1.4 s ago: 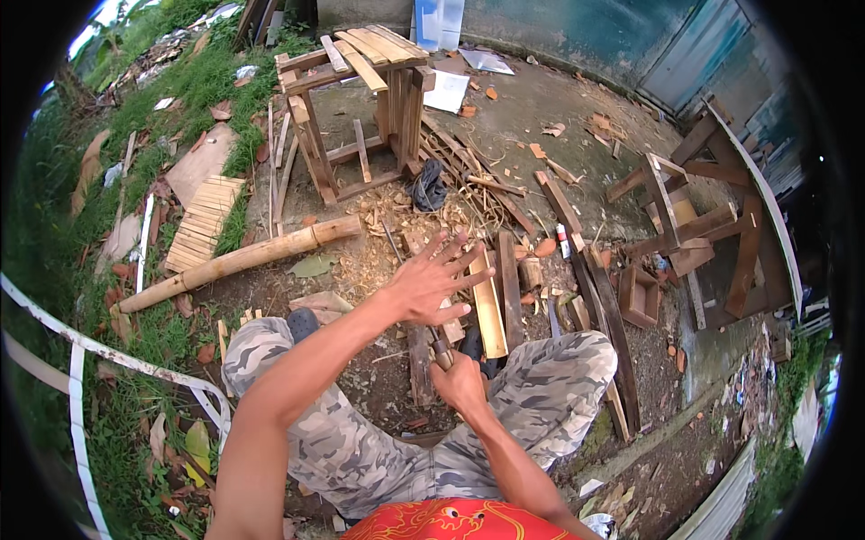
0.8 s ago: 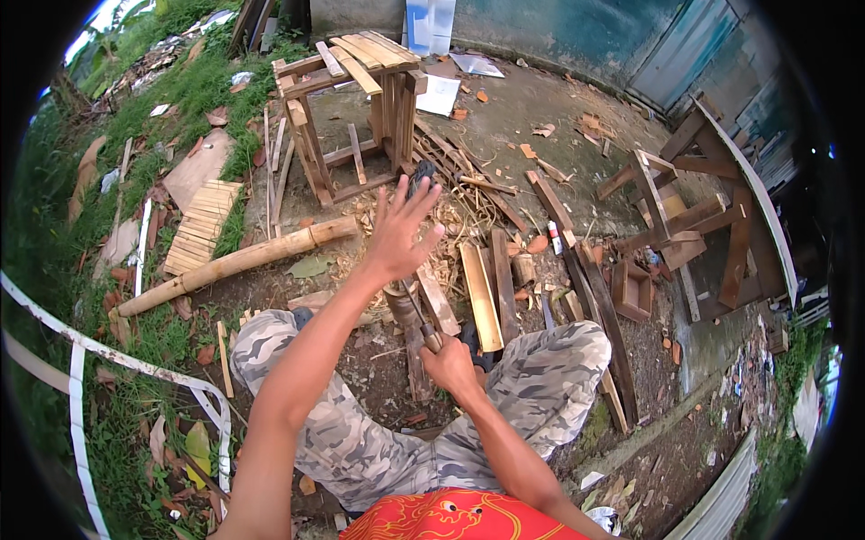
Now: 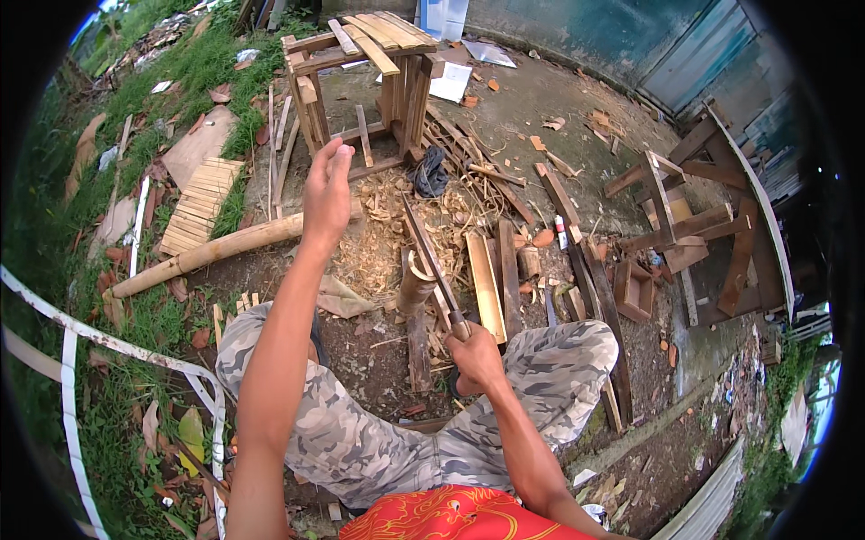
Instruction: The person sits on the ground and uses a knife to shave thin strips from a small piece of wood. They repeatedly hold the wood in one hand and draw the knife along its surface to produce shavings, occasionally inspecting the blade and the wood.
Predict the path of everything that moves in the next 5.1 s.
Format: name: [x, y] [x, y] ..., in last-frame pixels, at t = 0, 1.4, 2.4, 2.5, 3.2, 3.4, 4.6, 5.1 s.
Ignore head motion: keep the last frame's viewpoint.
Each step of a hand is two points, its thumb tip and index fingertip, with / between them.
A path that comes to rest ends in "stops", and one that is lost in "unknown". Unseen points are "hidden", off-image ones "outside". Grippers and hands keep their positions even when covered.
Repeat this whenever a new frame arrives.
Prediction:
long knife with wooden handle: [435, 270] [420, 277] [437, 296] [437, 296] [473, 307] [475, 305] [501, 182] [447, 281]
short bamboo piece being split: [416, 286] [408, 286] [413, 282] [414, 283] [395, 279] [397, 280] [413, 276] [427, 309]
split bamboo strip: hidden hidden [477, 319] [477, 319] [461, 311] [468, 298] [470, 196] [473, 199]
left hand: [343, 146]/[340, 143] [402, 265]/[389, 276] [413, 260]/[398, 266] [412, 261]/[397, 258] [391, 263]/[384, 255] [392, 264]/[379, 252] [412, 258]/[400, 248] [422, 292]/[406, 278]
right hand: [452, 336]/[459, 333] [413, 339]/[427, 354] [428, 344]/[437, 360] [431, 344]/[436, 358] [497, 343]/[501, 336] [498, 339]/[502, 333] [506, 230]/[515, 235] [444, 358]/[454, 360]

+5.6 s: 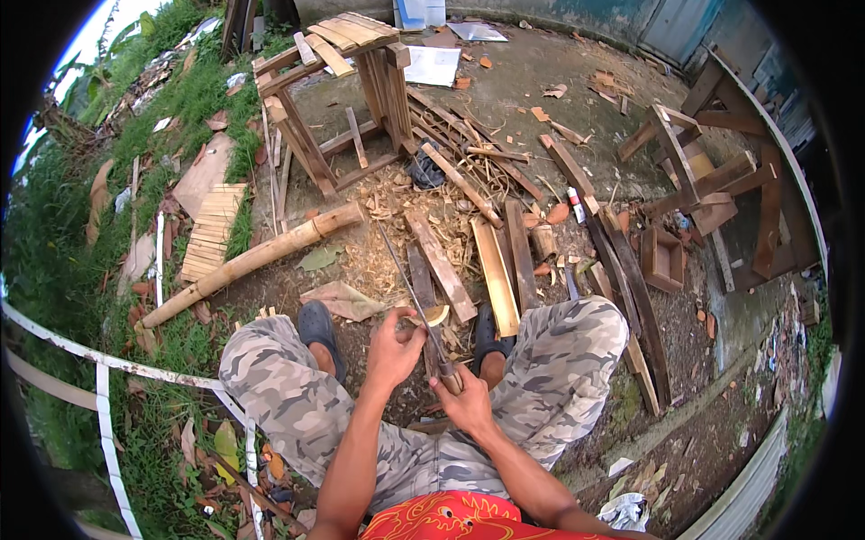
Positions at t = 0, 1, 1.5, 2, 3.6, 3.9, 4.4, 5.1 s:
long knife with wooden handle: [418, 308] [409, 310] [413, 315] [412, 314] [433, 359] [394, 312] [395, 301] [437, 339]
left hand: [421, 331]/[411, 316] [417, 340]/[406, 320] [419, 341]/[406, 322] [418, 342]/[405, 323] [418, 278]/[393, 235] [497, 324]/[517, 270] [488, 325]/[523, 282] [480, 300]/[515, 256]

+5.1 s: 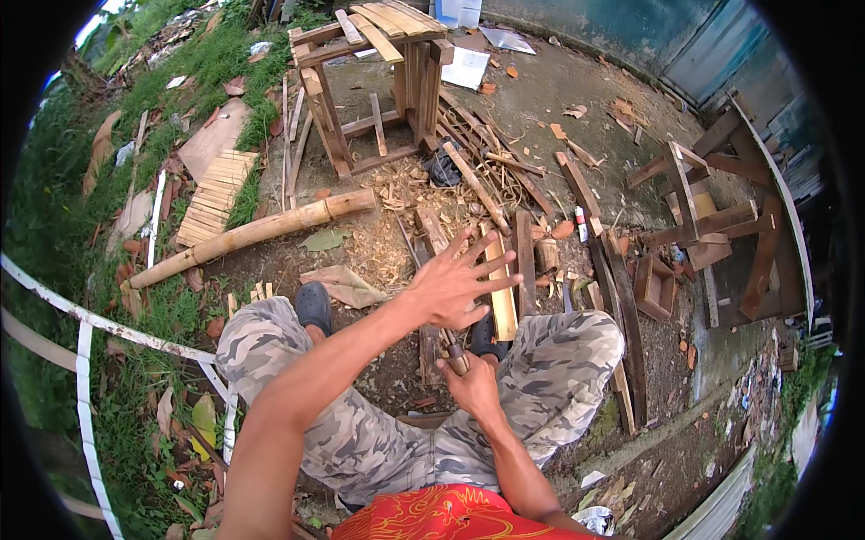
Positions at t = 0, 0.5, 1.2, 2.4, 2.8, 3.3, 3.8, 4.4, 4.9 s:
long knife with wooden handle: [445, 335] [442, 296] [414, 256] [447, 270] [448, 263] [435, 266] [432, 286] [432, 343] [448, 330]
short bamboo piece being split: hidden [417, 301] hidden [437, 292] [421, 293] [424, 287] [421, 277] [405, 274] [406, 278]
left hand: [498, 302]/[539, 266] [425, 279]/[431, 269] [510, 309]/[543, 269] [383, 220]/[372, 203] [415, 251]/[400, 247] [419, 267]/[404, 293] [409, 255]/[405, 285] [391, 236]/[390, 248] [388, 239]/[390, 253]
right hand: [441, 359]/[453, 362] [446, 341]/[459, 347] [442, 336]/[453, 336] [451, 338]/[466, 342] [456, 339]/[468, 348] [436, 334]/[450, 350] [429, 344]/[440, 360] [427, 364]/[433, 372] [449, 339]/[462, 334]

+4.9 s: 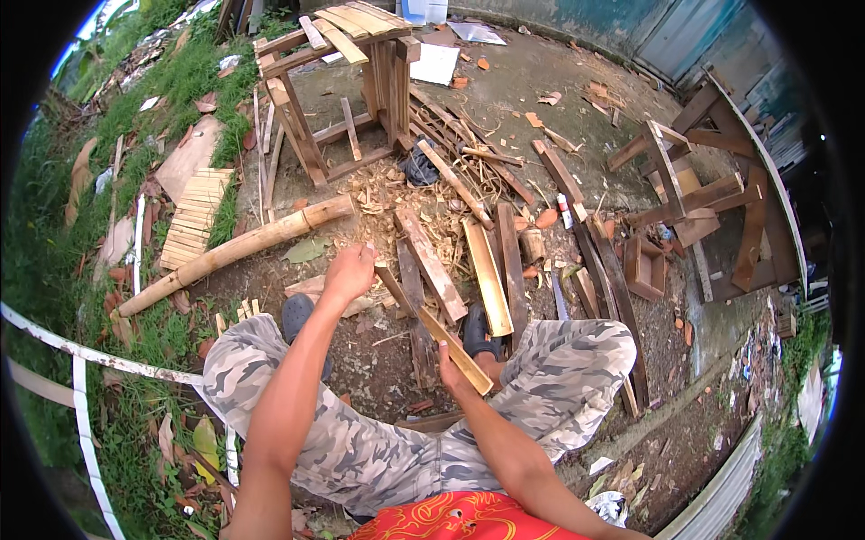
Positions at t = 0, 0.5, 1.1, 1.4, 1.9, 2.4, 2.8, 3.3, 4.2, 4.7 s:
long knife with wooden handle: [438, 331] [477, 305] [496, 268] [479, 170] [475, 227] [442, 296] [422, 322] [423, 321] [425, 318] [434, 321]
short bamboo piece being split: [389, 283] [386, 285] [276, 228] [288, 236] [357, 257] [424, 302] [414, 311] [413, 310] [424, 318] [430, 326]
wide yellow bamboo strip: [454, 350] [503, 327] [536, 288] [507, 201] [445, 184] stops
left hand: [367, 245]/[372, 259] [346, 262]/[350, 269] [258, 231]/[268, 234] [270, 232]/[278, 239] [364, 251]/[370, 260] [415, 303]/[417, 301] [418, 329]/[417, 325] [419, 331]/[417, 326] [420, 328]/[419, 322] [426, 325]/[425, 319]
right hand: [440, 341]/[453, 334] [491, 317]/[492, 325] [521, 288]/[518, 296] [503, 191]/[480, 205] [490, 238]/[481, 263] [450, 369]/[452, 360] [440, 390]/[449, 375] [439, 387]/[447, 372] [440, 387]/[449, 371] [443, 381]/[453, 370]

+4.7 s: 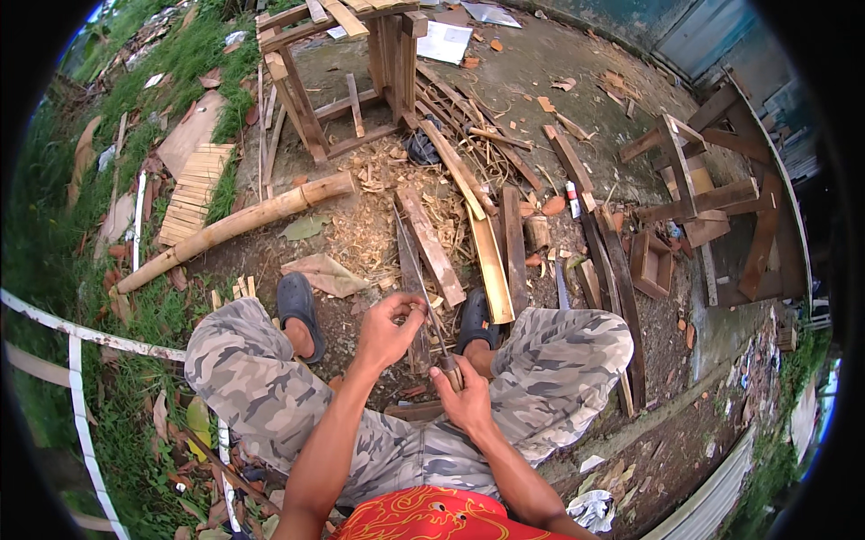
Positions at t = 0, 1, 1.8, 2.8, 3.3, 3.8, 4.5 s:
long knife with wooden handle: [428, 308] [443, 347] [411, 311] [426, 238] [420, 252] [422, 273] [410, 268]
short bamboo piece being split: [423, 313] hidden [408, 301] [408, 265] [408, 268] stops
left hand: [419, 312]/[419, 305] [496, 301]/[520, 246] [458, 250]/[476, 202] [340, 209]/[337, 179] [330, 205]/[324, 179] [354, 225]/[349, 205] [397, 280]/[397, 274]
right hand: [434, 371]/[445, 360] [434, 372]/[445, 367] [419, 369]/[432, 365] [433, 319]/[445, 326] [423, 320]/[437, 326] [421, 334]/[437, 349] [409, 334]/[421, 344]

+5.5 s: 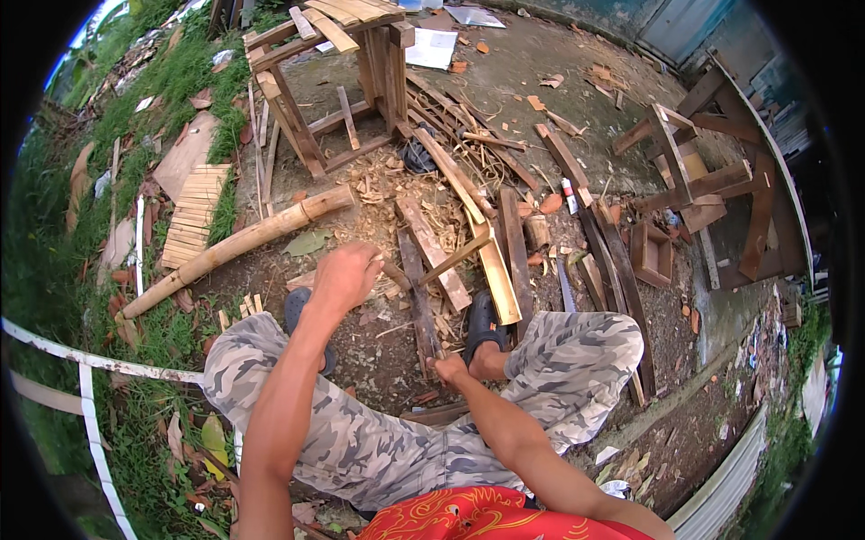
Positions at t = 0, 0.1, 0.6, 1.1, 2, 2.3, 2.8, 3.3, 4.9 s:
long knife with wooden handle: [423, 328] [423, 323] [433, 275] [473, 228] [433, 270] [427, 303] [437, 305] [575, 263] [526, 241]
short bamboo piece being split: [391, 271] [392, 269] [395, 270] [381, 269] [410, 339] [413, 348] [406, 346] [445, 249] [491, 186]
narrow bamboo strip: [453, 259] [477, 257] [489, 250] [459, 245] [432, 322] [421, 346] [417, 351] [456, 253] [500, 187]
yellow half-round bamboo section: [495, 267] [495, 267] [495, 267] [495, 267] [495, 267] [495, 267] [495, 267] [495, 267] [418, 309]
left hand: [380, 264]/[375, 254] [380, 261]/[373, 250] [391, 263]/[375, 253] [362, 260]/[363, 266] [421, 374]/[426, 369] [425, 367]/[434, 370] [416, 364]/[426, 374] [451, 278]/[452, 284] [406, 286]/[390, 295]
right hand: [427, 359]/[438, 377] [426, 359]/[438, 378] [443, 329]/[455, 325] [505, 260]/[503, 248] [426, 326]/[436, 321] [419, 351]/[433, 342] [437, 351]/[445, 354] [554, 307]/[557, 312] [511, 300]/[514, 304]

